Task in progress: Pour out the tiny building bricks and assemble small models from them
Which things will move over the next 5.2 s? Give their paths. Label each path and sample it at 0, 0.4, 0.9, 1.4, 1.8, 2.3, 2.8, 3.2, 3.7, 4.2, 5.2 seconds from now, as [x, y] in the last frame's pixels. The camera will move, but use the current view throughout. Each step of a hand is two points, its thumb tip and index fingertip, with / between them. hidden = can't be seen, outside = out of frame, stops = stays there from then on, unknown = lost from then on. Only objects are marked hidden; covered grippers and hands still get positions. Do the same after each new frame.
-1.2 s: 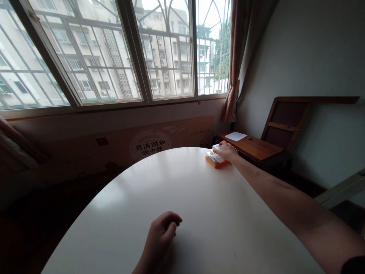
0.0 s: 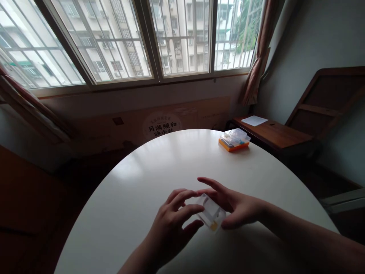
small clear plastic box: [210, 212] [207, 214] [202, 206] [201, 204] [201, 206] [202, 206] [201, 211] [201, 210] [199, 209] [196, 193] [195, 207]
bright yellow tiny bricks: [214, 226] [216, 226] [208, 211] [206, 210] [206, 209] hidden hidden hidden hidden [203, 190] [198, 196]
left hand: [199, 218]/[204, 210] [202, 224]/[202, 212] [198, 217]/[204, 199] [198, 212]/[201, 197] [194, 214]/[200, 202] [195, 211]/[199, 200] [200, 218]/[202, 200] [201, 217]/[202, 200] [190, 221]/[197, 201] [187, 201]/[190, 189] [189, 224]/[198, 202]
right hand: [228, 232]/[199, 179] [226, 229]/[194, 187] [209, 226]/[194, 198] [203, 219]/[196, 207] [203, 220]/[197, 212] [203, 217]/[194, 209] [207, 226]/[194, 213] [205, 225]/[192, 213] [206, 216]/[196, 209] [206, 208]/[197, 182] [205, 218]/[196, 193]

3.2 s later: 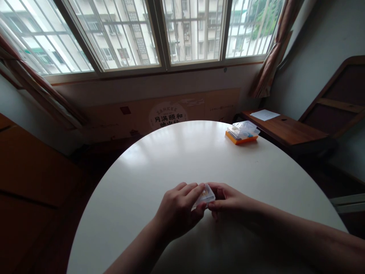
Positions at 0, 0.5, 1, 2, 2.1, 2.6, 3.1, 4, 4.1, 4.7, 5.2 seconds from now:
small clear plastic box: [205, 196] [203, 195] [200, 180] [199, 192] [201, 190] [202, 194] [198, 187] [200, 186] [199, 187] [194, 190] [202, 180]
bright yellow tiny bricks: hidden hidden [205, 177] [202, 183] [201, 184] [202, 185] [203, 185] [204, 206] stops
left hand: [204, 202]/[206, 187] [193, 205]/[201, 187] [191, 187]/[194, 176] [192, 208]/[202, 188] [193, 204]/[201, 189] [195, 202]/[205, 186] [186, 178]/[189, 182] [193, 189]/[188, 176] [192, 189]/[188, 175] [189, 190]/[188, 175] [187, 181]/[192, 171]
right hand: [209, 209]/[196, 197] [210, 201]/[200, 195] [210, 195]/[202, 170] [209, 204]/[200, 180] [208, 204]/[203, 183] [206, 205]/[201, 188] [205, 202]/[197, 179] [215, 200]/[199, 173] [215, 200]/[199, 174] [224, 202]/[196, 187] [217, 191]/[207, 163]

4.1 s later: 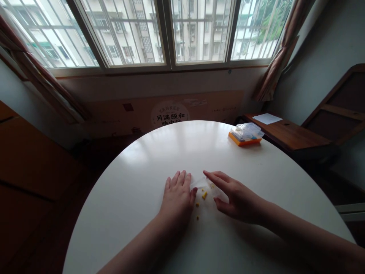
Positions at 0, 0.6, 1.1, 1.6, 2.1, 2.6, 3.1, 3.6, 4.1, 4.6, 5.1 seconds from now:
small clear plastic box: [203, 185] [197, 188] [207, 178] [209, 183] [166, 158] [134, 164] [132, 164] [130, 166] [128, 169] stops
larger clear plastic case: [248, 129] [248, 129] [248, 129] [248, 129] [248, 129] [245, 129] [246, 129] [247, 129] [213, 188] [209, 198] [206, 196]
pale yellow tiny bricks: hidden hidden hidden hidden hidden hidden hidden hidden [203, 182] [197, 204] [195, 203]
left hand: [194, 187]/[190, 174] [191, 189]/[190, 174] [190, 178]/[195, 169] [205, 197]/[209, 174] [165, 167]/[166, 151] [136, 162]/[130, 158] [138, 162]/[126, 156] [154, 158]/[146, 145] [206, 201]/[203, 173] [206, 212]/[211, 185] [204, 207]/[210, 185]
right hand: [218, 199]/[203, 173] [227, 202]/[199, 185] [221, 190]/[211, 162] [211, 194]/[206, 169] [217, 181]/[214, 158] [250, 131]/[245, 124] unknown

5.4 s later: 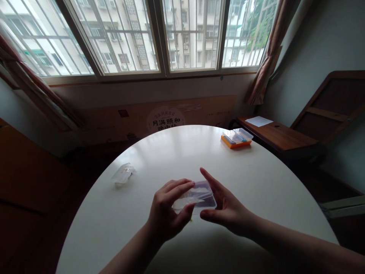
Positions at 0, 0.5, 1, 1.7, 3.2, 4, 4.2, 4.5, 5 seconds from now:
larger clear plastic case: [194, 198] [190, 196] [208, 170] [213, 183] [219, 161] [213, 163] [211, 169] [206, 191] [191, 180]
pale yellow tiny bricks: [186, 203] [184, 200] [202, 176] [212, 180] [200, 199] stops
left hand: [193, 203]/[197, 186] [172, 171]/[181, 181] [196, 209]/[191, 177] [208, 218]/[195, 181] [211, 216]/[201, 181] [212, 206]/[213, 199] [210, 196]/[204, 167] [207, 211]/[208, 167] [187, 193]/[192, 159]
right hand: [206, 217]/[202, 169] [206, 223]/[199, 174] [219, 194]/[215, 157] [227, 197]/[208, 171] [223, 183]/[224, 157] [218, 180]/[219, 163] [216, 186]/[215, 168] [216, 206]/[215, 188] [221, 189]/[217, 169]

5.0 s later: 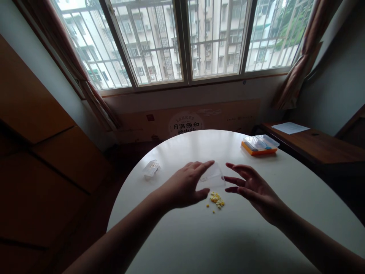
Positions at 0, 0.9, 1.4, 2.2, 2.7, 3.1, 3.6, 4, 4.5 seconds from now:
small clear plastic box: [151, 169] [151, 169] [152, 168] [148, 158] [145, 159] [147, 158] stops
larger clear plastic case: [210, 177] [157, 150] stops
left hand: [205, 188]/[212, 159] [151, 153]/[153, 140] [152, 175]/[150, 167] [148, 161]/[143, 156] [166, 160]/[163, 153] [160, 155]/[156, 149] [150, 160]/[146, 154] [147, 160]/[144, 155] [147, 158]/[145, 155]
right hand: [239, 189]/[235, 170] [239, 169]/[237, 165] [239, 171]/[237, 165] [237, 172]/[235, 168] [238, 171]/[236, 166] [238, 171]/[235, 167] [237, 171]/[235, 168] stops

